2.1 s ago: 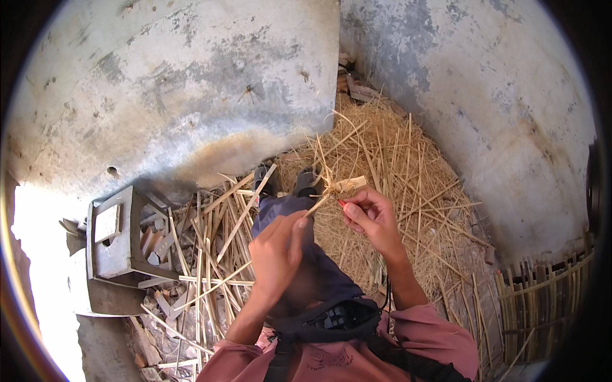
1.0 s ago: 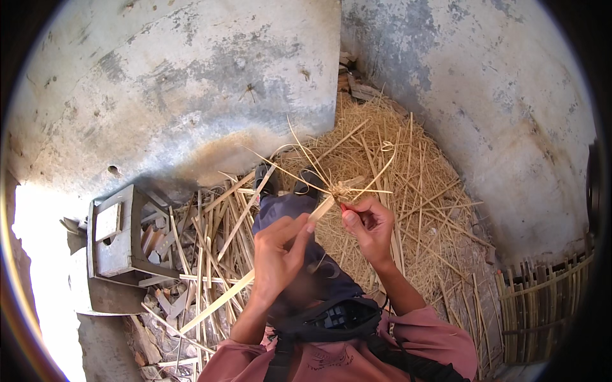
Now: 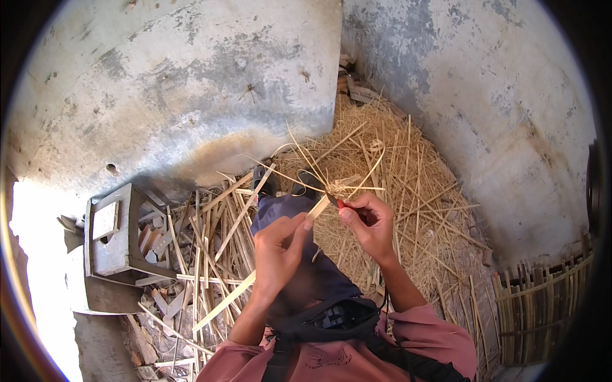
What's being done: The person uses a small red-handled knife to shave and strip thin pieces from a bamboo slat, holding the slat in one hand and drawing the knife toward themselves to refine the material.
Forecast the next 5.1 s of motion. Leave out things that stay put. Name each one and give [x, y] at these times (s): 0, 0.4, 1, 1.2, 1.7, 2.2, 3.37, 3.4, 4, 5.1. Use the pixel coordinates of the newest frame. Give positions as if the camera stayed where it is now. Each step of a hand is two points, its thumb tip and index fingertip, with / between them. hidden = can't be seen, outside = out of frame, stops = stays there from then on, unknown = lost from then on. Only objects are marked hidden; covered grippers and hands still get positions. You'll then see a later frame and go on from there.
long bamboo slat: [317, 210] [319, 214] [309, 207] [314, 217] [320, 223] [323, 219] [331, 221] [329, 221] [321, 209] [321, 211]
small red-handled knife: [343, 205] [348, 208] [352, 216] [354, 217] [345, 193] [373, 196] [394, 189] [393, 191] [363, 209] [342, 209]
left hand: [307, 222]/[306, 212] [312, 226]/[309, 216] [302, 220]/[299, 213] [308, 224]/[304, 219] [319, 229]/[315, 223] [315, 226]/[313, 221] [321, 229]/[319, 226] [320, 229]/[317, 225] [313, 219]/[309, 217] [313, 218]/[321, 222]
right hand: [341, 212]/[346, 209] [339, 208]/[345, 205] [342, 222]/[342, 210] [337, 224]/[338, 209] [339, 199]/[343, 169] [353, 192]/[360, 165] [371, 186]/[378, 160] [368, 187]/[375, 161] [349, 217]/[355, 200] [338, 213]/[341, 204]

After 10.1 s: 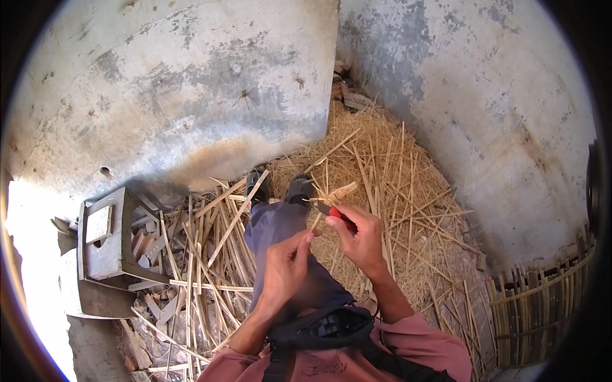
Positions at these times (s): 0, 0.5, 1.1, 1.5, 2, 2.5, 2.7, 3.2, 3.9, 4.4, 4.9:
small red-handled knife: [336, 213] [342, 216] [345, 246] [351, 215] [362, 218] [352, 215] [354, 214] [355, 216] [343, 214] [334, 214] [333, 215]
left hand: [308, 234]/[316, 233] [304, 231]/[308, 226] [308, 231]/[304, 222] [307, 233]/[304, 224] [305, 225]/[304, 215] [308, 228]/[306, 215] [312, 233]/[312, 219] [312, 232]/[309, 218] [306, 234]/[306, 219] [301, 230]/[296, 222] [303, 233]/[298, 227]
right hand: [328, 218]/[333, 208] [333, 224]/[339, 212] [335, 233]/[320, 214] [347, 219]/[333, 194] [339, 223]/[338, 190] [338, 222]/[348, 206] [340, 219]/[351, 209] [341, 219]/[348, 210] [333, 217]/[336, 209] [335, 220]/[332, 212] [334, 221]/[330, 211]

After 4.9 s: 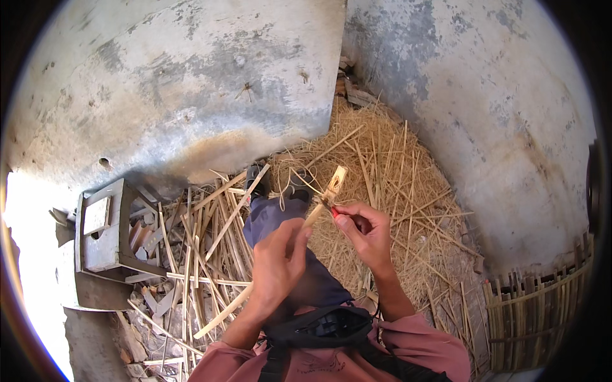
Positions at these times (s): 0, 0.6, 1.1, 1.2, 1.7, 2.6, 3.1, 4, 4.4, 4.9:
long bamboo slat: [312, 218] [306, 224] [314, 214] [313, 214] [312, 212] [314, 202] [316, 209] [310, 201] [317, 197] [316, 198]
small red-handled knife: [337, 213] [338, 214] [337, 212] [335, 211] [338, 211] [335, 205] [336, 200] stops
left hand: [306, 230]/[301, 224] [309, 231]/[299, 226] [309, 229]/[302, 226] [308, 229]/[302, 227] [307, 224]/[301, 224] [313, 206]/[313, 229] [314, 214]/[311, 229] [313, 209]/[306, 218] [314, 200]/[306, 206] [313, 206]/[307, 207]
right hand: [337, 219]/[334, 209] [341, 217]/[335, 213] [337, 217]/[332, 209] [335, 216]/[331, 208] [339, 215]/[336, 209] [332, 210]/[335, 202] [333, 201]/[337, 203] [340, 198]/[339, 204] [342, 197]/[341, 200] [338, 201]/[336, 200]

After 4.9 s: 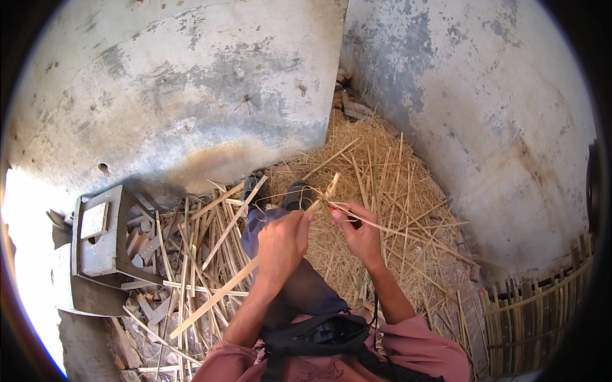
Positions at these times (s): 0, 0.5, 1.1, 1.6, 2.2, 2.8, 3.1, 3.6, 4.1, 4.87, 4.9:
small red-handled knife: [334, 209] [331, 208] [332, 208] [332, 211] [337, 217] [334, 213] [335, 212] [335, 223] [330, 218] [336, 216] [336, 216]
left hand: [310, 217]/[304, 218] [313, 222]/[309, 227] [307, 217]/[304, 217] [312, 223]/[309, 222] [311, 221]/[315, 231] [316, 224]/[310, 228] [318, 227]/[311, 231] [313, 233]/[306, 236] [306, 224]/[303, 223] [316, 228]/[311, 223] [317, 228]/[311, 224]

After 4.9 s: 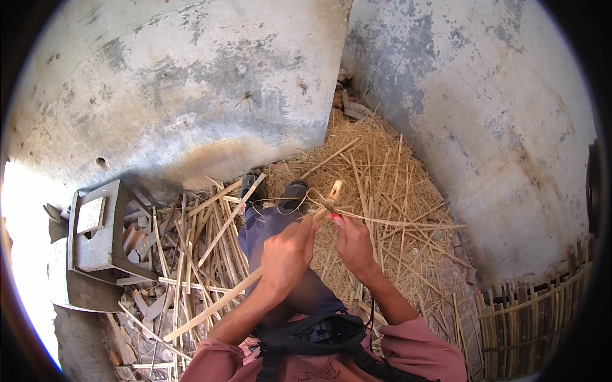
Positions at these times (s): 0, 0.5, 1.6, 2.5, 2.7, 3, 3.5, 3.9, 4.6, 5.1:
long bamboo slat: [318, 215] [318, 211] [317, 206] [312, 204] [315, 205] [257, 251] [249, 247] [251, 250] [256, 259] [261, 263]
small red-handled knife: [335, 216] [333, 212] [332, 208] [336, 236] [367, 213] [344, 214] [347, 221] [351, 214] [341, 216] [336, 209]
left hand: [315, 227]/[310, 223] [314, 221]/[307, 224] [312, 214]/[308, 225] [311, 212]/[303, 214] [314, 215]/[304, 215] [321, 227]/[313, 225] [318, 233]/[310, 232] [318, 231]/[312, 227] [318, 217]/[311, 219] [316, 218]/[310, 221]
right hand: [335, 219]/[332, 216] [336, 216]/[326, 215] [336, 209]/[321, 215] [346, 226]/[323, 230] [359, 215]/[342, 207] [335, 216]/[325, 197] [335, 234]/[322, 219] [333, 226]/[331, 208] [338, 219]/[341, 216] [332, 215]/[336, 212]

